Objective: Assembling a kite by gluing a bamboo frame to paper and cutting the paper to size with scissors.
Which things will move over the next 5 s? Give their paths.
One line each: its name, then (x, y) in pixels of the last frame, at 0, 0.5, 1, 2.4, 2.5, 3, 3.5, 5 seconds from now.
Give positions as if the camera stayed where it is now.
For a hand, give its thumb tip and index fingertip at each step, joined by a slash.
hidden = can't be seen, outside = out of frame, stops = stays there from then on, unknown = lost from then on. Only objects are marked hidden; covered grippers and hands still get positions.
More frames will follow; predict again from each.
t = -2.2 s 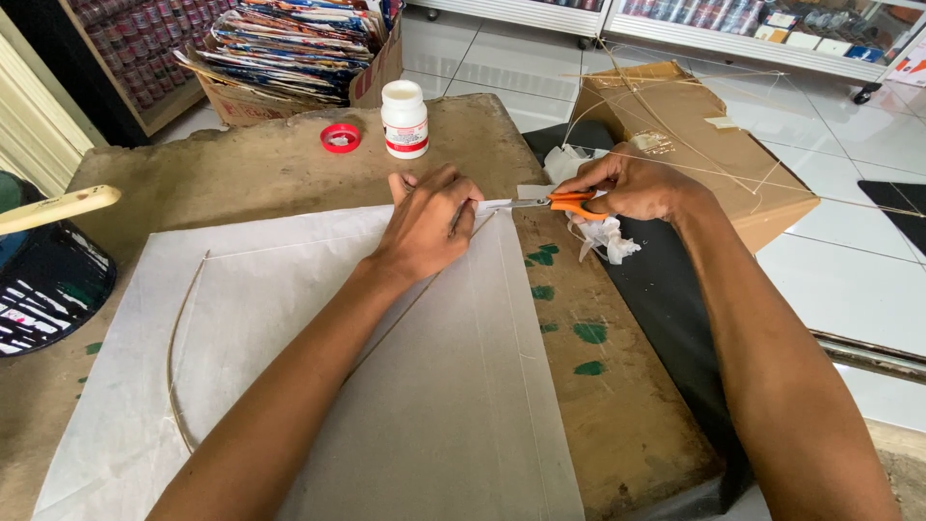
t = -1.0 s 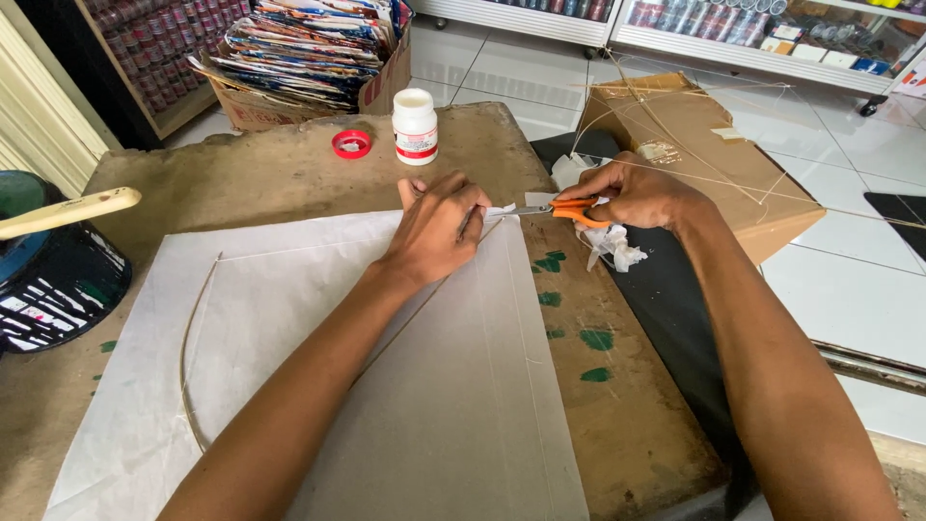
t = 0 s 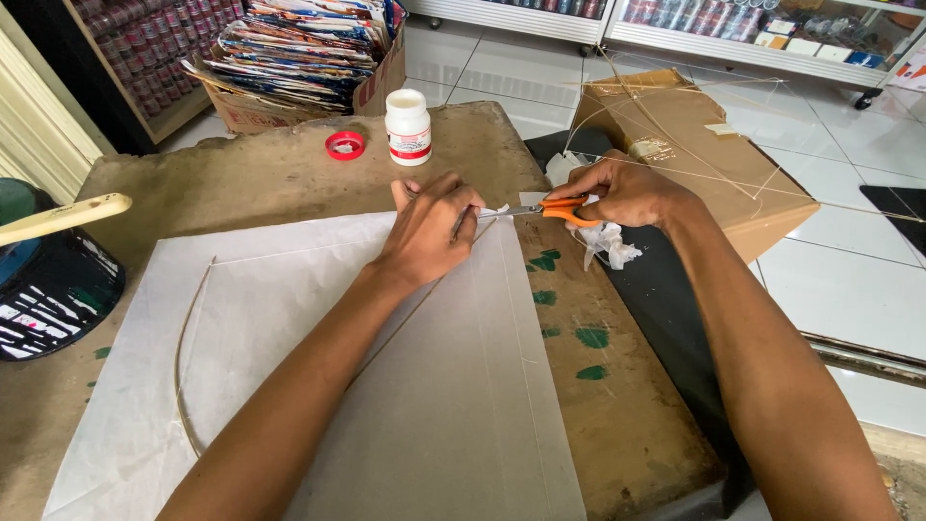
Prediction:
orange-handled scissors: (548, 210) (545, 210) (541, 209) (531, 211) (531, 212) (527, 216) (521, 217) (513, 221)
left hand: (472, 214)/(475, 217) (471, 213)/(476, 214) (473, 213)/(477, 215) (470, 217)/(476, 210) (459, 214)/(468, 200) (438, 227)/(438, 224) (435, 225)/(432, 225) (434, 225)/(439, 219)
right hand: (571, 227)/(547, 203) (566, 228)/(543, 204) (562, 225)/(540, 203) (548, 229)/(525, 204) (551, 229)/(528, 205) (551, 233)/(527, 210) (544, 233)/(522, 210) (534, 239)/(510, 213)

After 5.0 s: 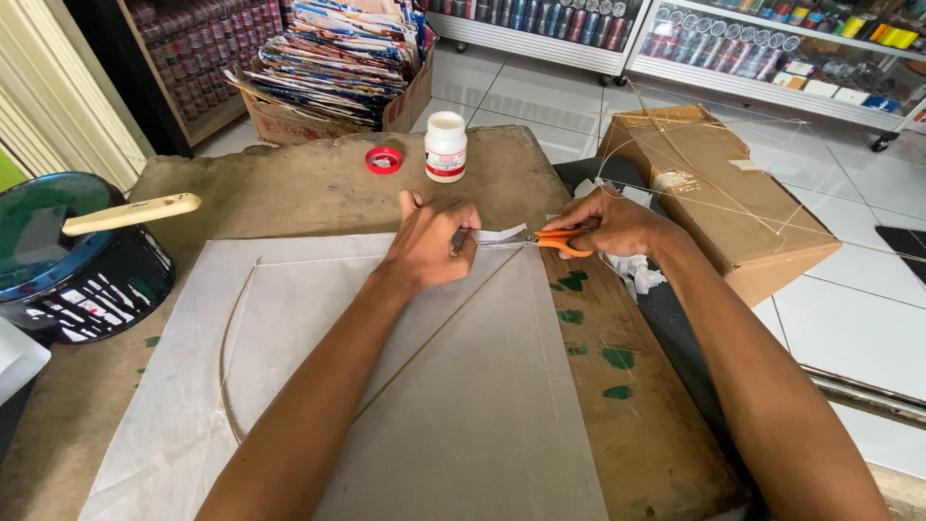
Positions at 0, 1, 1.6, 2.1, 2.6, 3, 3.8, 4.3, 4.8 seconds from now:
orange-handled scissors: (541, 240) (546, 240) (544, 239) (540, 239) (534, 242) (529, 243) (524, 243) (519, 245) (507, 245)
left hand: (467, 240)/(472, 234) (473, 253)/(503, 246) (473, 254)/(503, 246) (473, 255)/(502, 246) (473, 257)/(502, 245) (470, 256)/(500, 248) (473, 255)/(503, 246) (472, 258)/(502, 246) (467, 262)/(503, 244)
right hand: (561, 259)/(539, 232) (570, 258)/(547, 232) (564, 259)/(542, 233) (561, 259)/(539, 234) (555, 262)/(533, 235) (551, 266)/(532, 237) (543, 265)/(525, 237) (538, 265)/(517, 239) (524, 275)/(507, 245)

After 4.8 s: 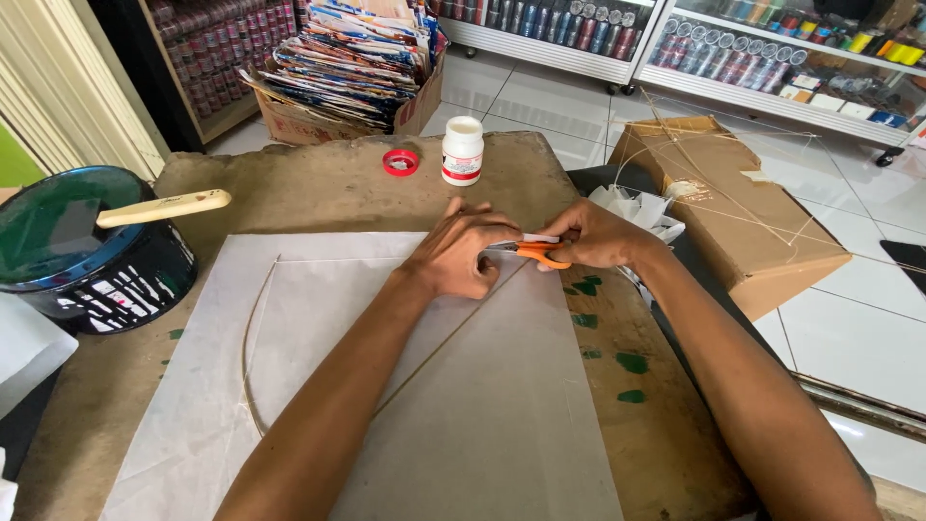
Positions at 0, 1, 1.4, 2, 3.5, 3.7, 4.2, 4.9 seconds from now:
left hand: (483, 265)/(518, 248) (454, 210)/(477, 192) (450, 226)/(468, 199) (431, 251)/(440, 226) (432, 251)/(464, 245) (431, 250)/(465, 247) (452, 253)/(470, 252) (442, 261)/(477, 251)

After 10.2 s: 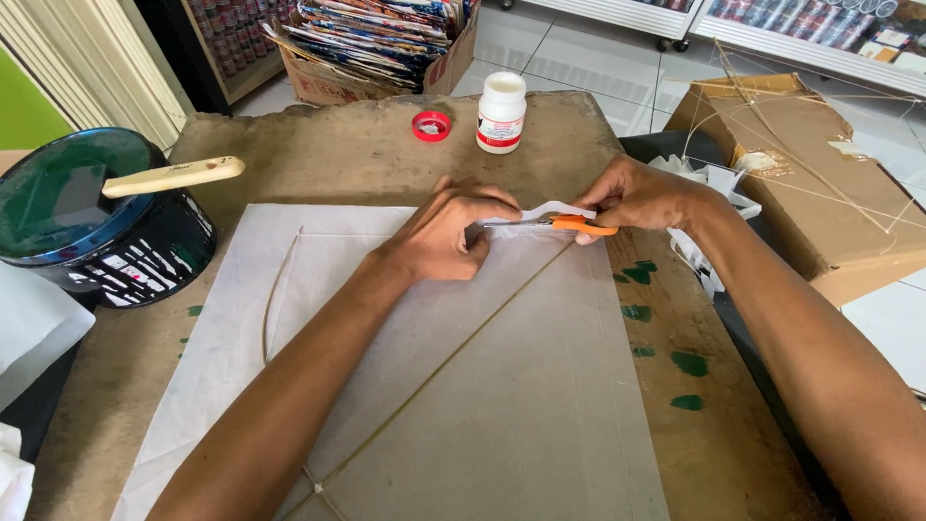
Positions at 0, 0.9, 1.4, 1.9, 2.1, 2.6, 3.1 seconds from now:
orange-handled scissors: (557, 221) (554, 222) (548, 225) (546, 224) (545, 224) (538, 224) (537, 225)
right hand: (576, 254)/(555, 228) (573, 248)/(551, 225) (567, 247)/(542, 217) (567, 248)/(541, 217) (567, 247)/(541, 217) (558, 254)/(531, 222) (559, 253)/(532, 221)

